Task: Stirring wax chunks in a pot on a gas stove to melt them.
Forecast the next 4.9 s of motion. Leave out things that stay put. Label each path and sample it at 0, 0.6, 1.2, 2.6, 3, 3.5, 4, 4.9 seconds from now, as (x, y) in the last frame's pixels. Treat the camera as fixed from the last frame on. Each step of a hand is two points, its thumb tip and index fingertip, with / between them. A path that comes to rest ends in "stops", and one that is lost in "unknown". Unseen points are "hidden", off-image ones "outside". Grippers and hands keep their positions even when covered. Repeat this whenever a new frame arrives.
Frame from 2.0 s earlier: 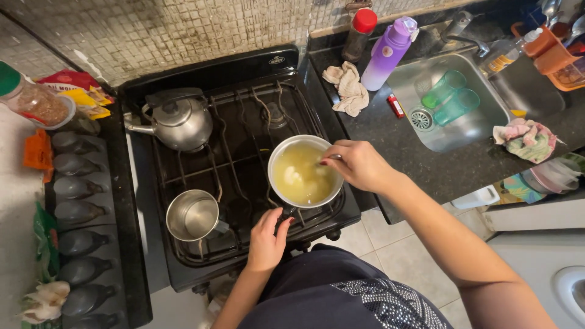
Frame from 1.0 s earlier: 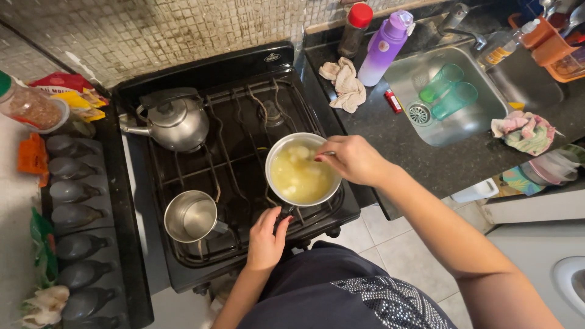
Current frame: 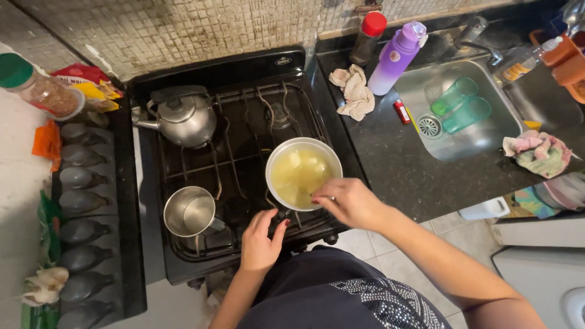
metal table knife: (320, 196) (332, 170) (328, 164) (321, 186) (327, 161) (321, 184) (321, 180) (332, 177)
right hand: (317, 203)/(317, 199) (331, 172)/(330, 170) (333, 165)/(330, 163) (322, 188)/(318, 184) (328, 161)/(327, 159) (326, 183)/(324, 180) (323, 176)/(321, 175) (333, 177)/(331, 175)

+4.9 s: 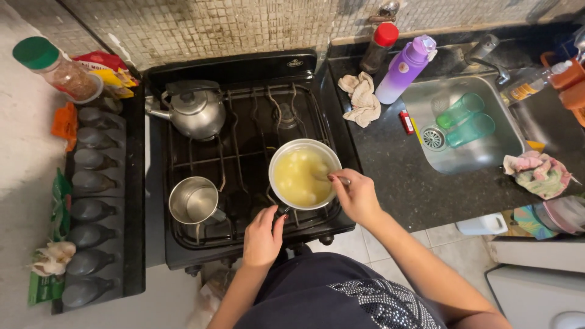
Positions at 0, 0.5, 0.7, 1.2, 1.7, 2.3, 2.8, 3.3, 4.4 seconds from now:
metal table knife: (333, 177) (342, 164) (332, 179) (336, 175) (323, 192) (352, 192) (330, 179) (333, 184) (354, 187)
right hand: (334, 177)/(332, 176) (359, 164)/(354, 164) (332, 180)/(330, 177) (359, 165)/(353, 166) (334, 179)/(332, 190) (371, 181)/(364, 187) (343, 172)/(343, 181) (352, 171)/(349, 182) (367, 175)/(361, 182)

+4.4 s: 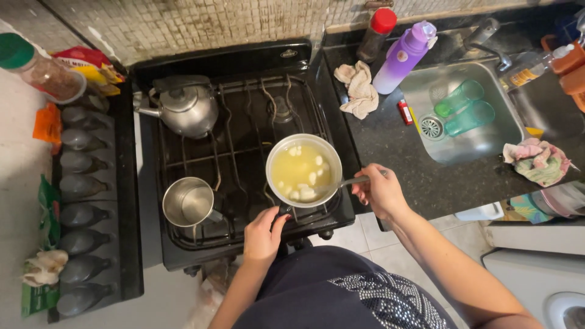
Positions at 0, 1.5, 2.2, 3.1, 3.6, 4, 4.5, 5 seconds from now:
metal table knife: (352, 181) (325, 178) (325, 152) (324, 141) (319, 151) (322, 139) (337, 159) (305, 152)
right hand: (365, 169)/(359, 175) (333, 181)/(333, 176) (324, 155)/(330, 147) (322, 144)/(325, 136) (319, 146)/(323, 138) (319, 138)/(327, 127) (345, 162)/(352, 153) (307, 151)/(310, 140)

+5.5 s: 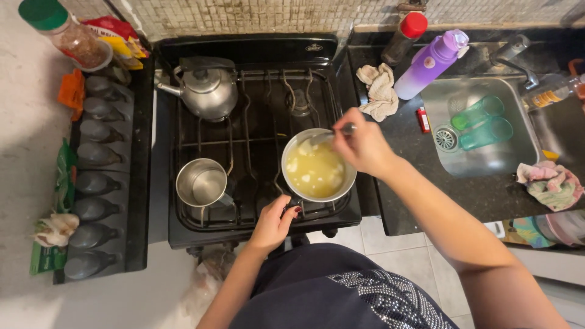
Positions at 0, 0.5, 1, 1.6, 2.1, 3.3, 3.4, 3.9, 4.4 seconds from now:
metal table knife: (329, 136) (332, 149) (346, 146) (336, 150) (349, 162) (315, 128) (317, 126) (329, 131) (321, 148)
right hand: (337, 135)/(343, 124) (337, 148)/(343, 139) (358, 140)/(365, 135) (338, 150)/(334, 147) (362, 161)/(357, 157) (316, 121)/(316, 120) (320, 116)/(320, 115) (328, 126)/(336, 124) (326, 156)/(323, 149)

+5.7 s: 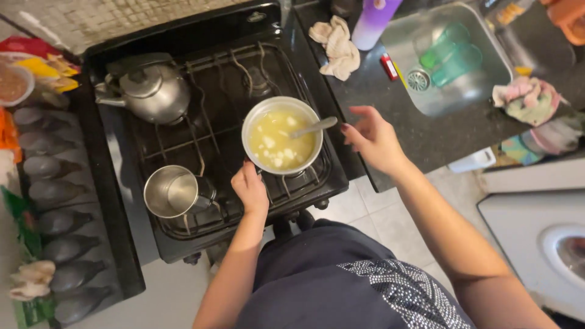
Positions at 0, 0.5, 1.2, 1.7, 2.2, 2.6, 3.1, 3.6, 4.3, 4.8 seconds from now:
left hand: (248, 160)/(259, 175) (247, 146)/(258, 160) stops
right hand: (345, 128)/(351, 112) (330, 211)/(326, 213) stops

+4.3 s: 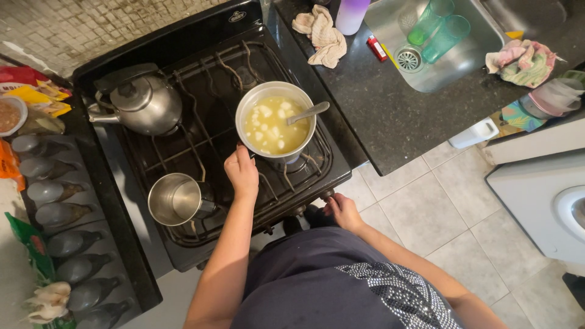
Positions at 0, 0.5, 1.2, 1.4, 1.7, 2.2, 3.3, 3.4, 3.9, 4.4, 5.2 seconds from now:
metal table knife: (308, 113) (308, 113) (308, 113) (308, 113) (291, 122) (309, 114) (317, 149) (319, 143) (320, 117) (313, 112) (297, 114)
aluminum saucepan of melting wax: (276, 120) (275, 120) (279, 124) (284, 130) (286, 133) stops
left hand: (240, 142)/(253, 159) (240, 143)/(253, 159) (247, 151)/(260, 168) (256, 161)/(270, 175) (269, 174)/(280, 182) (281, 182)/(271, 178) (280, 183)/(269, 175) (281, 183)/(270, 175) (281, 183)/(269, 174) (281, 176)/(273, 175) (285, 177)/(279, 177)
right hand: (329, 198)/(326, 201) (329, 198)/(325, 201) (352, 173)/(351, 178) (342, 126)/(343, 116) (296, 111)/(296, 108) (315, 114)/(311, 111) (325, 147)/(322, 145) (328, 142)/(324, 140) (328, 115)/(324, 113) (315, 100)/(318, 98) (314, 118)/(308, 113)

